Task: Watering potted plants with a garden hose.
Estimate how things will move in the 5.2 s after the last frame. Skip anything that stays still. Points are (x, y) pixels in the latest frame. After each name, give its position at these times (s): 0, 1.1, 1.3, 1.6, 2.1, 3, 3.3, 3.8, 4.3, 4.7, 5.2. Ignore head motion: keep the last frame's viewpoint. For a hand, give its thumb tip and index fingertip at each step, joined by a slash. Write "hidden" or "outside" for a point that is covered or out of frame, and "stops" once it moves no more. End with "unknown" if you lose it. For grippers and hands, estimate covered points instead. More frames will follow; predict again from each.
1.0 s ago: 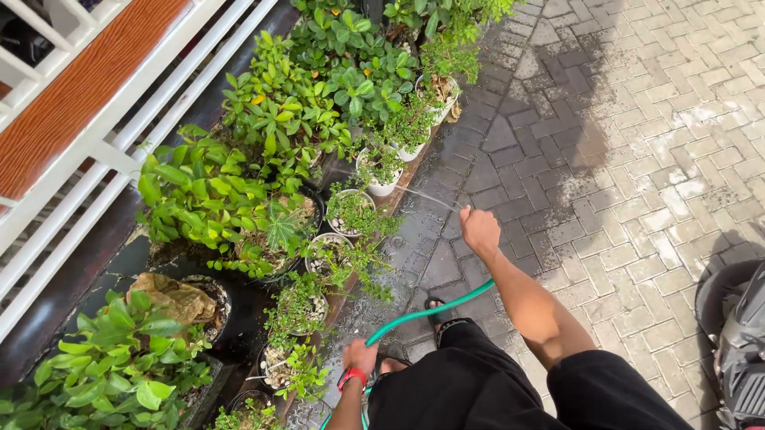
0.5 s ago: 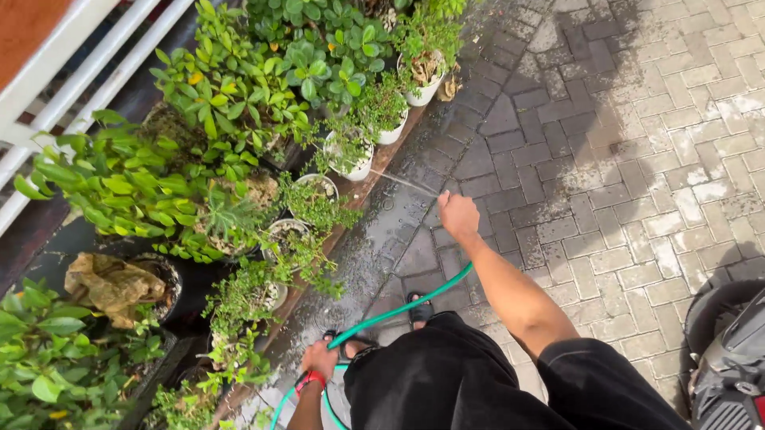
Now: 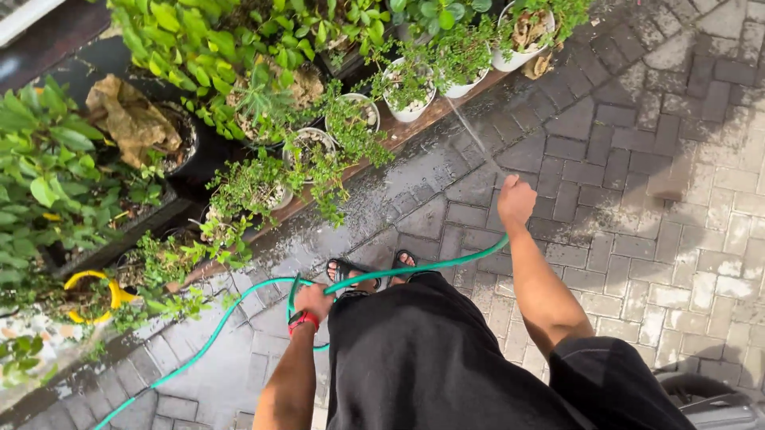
green garden hose: (388, 274) (370, 284) (368, 283) (362, 291) (355, 307) (362, 318) (353, 311) (347, 324) (356, 329) (340, 325) (312, 349)
left hand: (330, 292)/(328, 293) (325, 302)/(323, 301) (323, 298)/(318, 299) (323, 297)/(321, 295) (318, 307)/(316, 307) (321, 323)/(322, 320) (315, 316)/(315, 314) (309, 342)/(305, 343) (318, 351)/(315, 353) (306, 348)/(303, 347) (282, 363)/(280, 362)
right hand: (515, 172)/(510, 186) (479, 173)/(480, 187) (459, 182)/(464, 194) (442, 193)/(450, 205) (424, 195)/(434, 206) (420, 220)/(428, 229) (426, 225)/(432, 237) (407, 230)/(411, 238) (410, 223)/(414, 232) (424, 226)/(426, 236) (377, 248)/(387, 252)

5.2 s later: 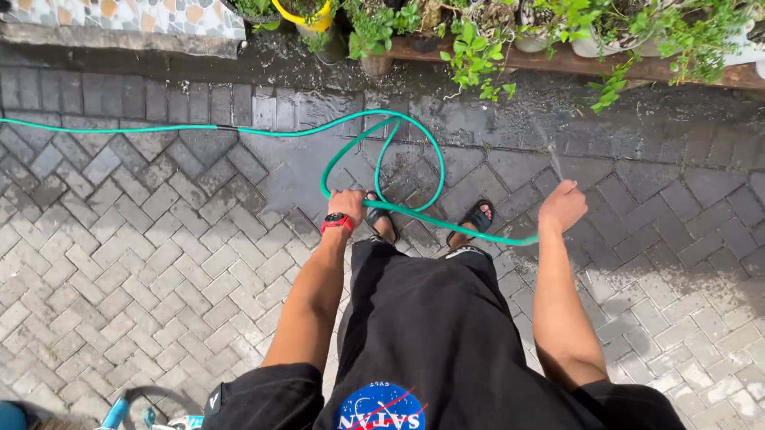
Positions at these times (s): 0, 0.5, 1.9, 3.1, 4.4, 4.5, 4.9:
green garden hose: (412, 214) (374, 205) (363, 191) (384, 204) (492, 215) (495, 216) (499, 214)
left hand: (368, 204)/(365, 202) (322, 193)/(320, 192) (324, 197)/(320, 195) (318, 177)/(316, 169) (439, 164)/(439, 156) stops
right hand: (572, 176)/(562, 189) (521, 177)/(512, 191) (475, 99)/(471, 118) (573, 259)/(549, 252) (637, 324)/(610, 311) (639, 320)/(610, 309) (638, 347)/(613, 335)

